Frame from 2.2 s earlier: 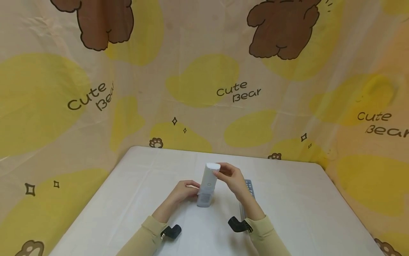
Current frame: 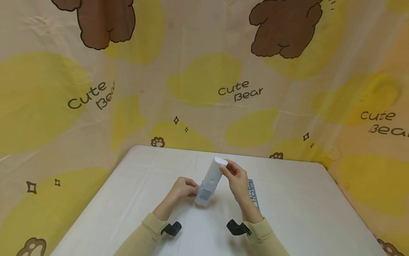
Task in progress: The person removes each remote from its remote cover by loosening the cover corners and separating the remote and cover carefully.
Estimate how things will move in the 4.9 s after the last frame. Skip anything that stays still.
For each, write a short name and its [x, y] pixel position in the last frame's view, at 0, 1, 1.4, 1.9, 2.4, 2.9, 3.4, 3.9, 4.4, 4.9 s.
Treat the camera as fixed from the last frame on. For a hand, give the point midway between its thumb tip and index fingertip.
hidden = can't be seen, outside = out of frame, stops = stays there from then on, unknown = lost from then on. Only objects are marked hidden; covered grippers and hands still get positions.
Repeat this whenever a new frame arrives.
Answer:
white remote control: [212, 180] [206, 179] [206, 177] [206, 177] [205, 180] [204, 180] [202, 180] stops
translucent silicone remote cover: [204, 196] [197, 191] [195, 187] [193, 183] [191, 177] [190, 173] [187, 170] [185, 170] stops
left hand: [195, 191] [190, 185] [188, 182] [185, 178] [183, 175] [180, 173] [177, 169] [173, 167] [173, 165] [172, 164]
right hand: [219, 164] [215, 165] [216, 167] [217, 169] [217, 174] [215, 179] [212, 184] [210, 186] stops

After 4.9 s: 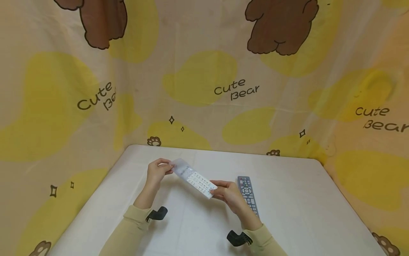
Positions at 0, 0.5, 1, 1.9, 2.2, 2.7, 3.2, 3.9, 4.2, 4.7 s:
white remote control: [197, 180] [197, 180] [199, 184] [201, 186] [200, 185] [200, 183] [200, 185] [197, 187] stops
right hand: [208, 187] [208, 187] [210, 191] [212, 194] [212, 193] [212, 190] [212, 191] [210, 196] stops

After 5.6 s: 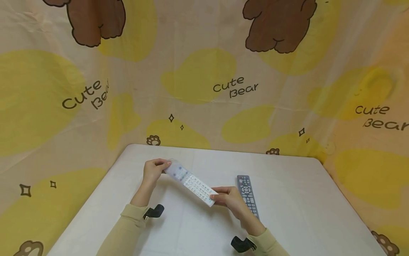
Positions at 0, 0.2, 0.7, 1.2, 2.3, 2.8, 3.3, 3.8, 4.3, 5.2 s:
white remote control: [195, 185] [195, 185] [196, 186] [197, 186] [198, 187] [199, 188] [199, 189] stops

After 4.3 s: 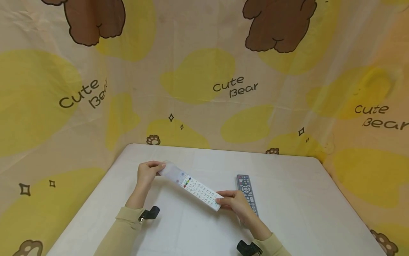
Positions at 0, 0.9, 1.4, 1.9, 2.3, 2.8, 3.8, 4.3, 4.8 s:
white remote control: [200, 190] [200, 192] [200, 191] [200, 191] [201, 191] [206, 188] [206, 181] stops
translucent silicone remote cover: [173, 173] [171, 173] [171, 173] [170, 172] [169, 171] [163, 169] [164, 171] [163, 177] [167, 179]
left hand: [161, 165] [159, 165] [159, 165] [158, 164] [156, 162] [152, 159] [156, 163] [157, 165] [162, 166]
right hand: [213, 197] [214, 197] [214, 197] [214, 197] [215, 197] [219, 195] [211, 194] [208, 191] [205, 193]

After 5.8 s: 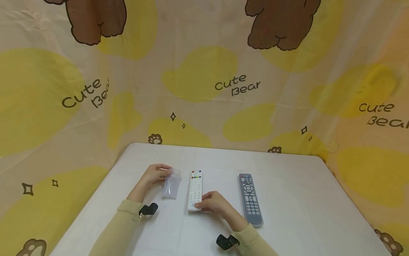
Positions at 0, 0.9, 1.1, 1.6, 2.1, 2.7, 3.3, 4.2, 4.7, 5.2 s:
dark remote in translucent cover: [250, 198] [250, 198] [250, 198] [250, 198] [250, 198] [250, 198] [254, 201] [252, 201] [254, 198] [255, 192]
left hand: [168, 171] [166, 176] [165, 176] [168, 172] [195, 168] [227, 183] [240, 194] [242, 196] [242, 192] [243, 187]
right hand: [196, 204] [192, 205] [192, 205] [195, 202] [226, 187] [254, 188] [254, 195] [253, 196] [254, 193] [255, 186]

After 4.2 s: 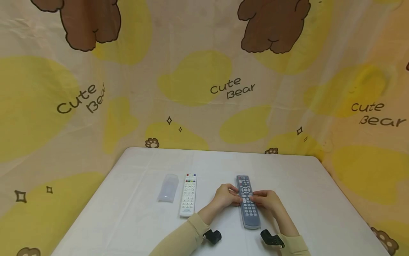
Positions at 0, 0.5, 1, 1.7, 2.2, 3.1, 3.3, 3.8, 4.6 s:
dark remote in translucent cover: [247, 201] [248, 197] [249, 191] [249, 183] [249, 182] [247, 188] [246, 189] [246, 193] [245, 200]
left hand: [239, 197] [239, 193] [240, 188] [240, 182] [239, 183] [236, 185] [236, 186] [237, 188] [237, 196]
right hand: [250, 197] [251, 194] [252, 187] [253, 181] [253, 182] [254, 186] [252, 185] [251, 188] [249, 197]

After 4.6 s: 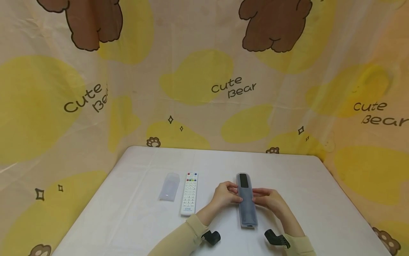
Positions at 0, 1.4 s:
left hand: [237, 195] [237, 187]

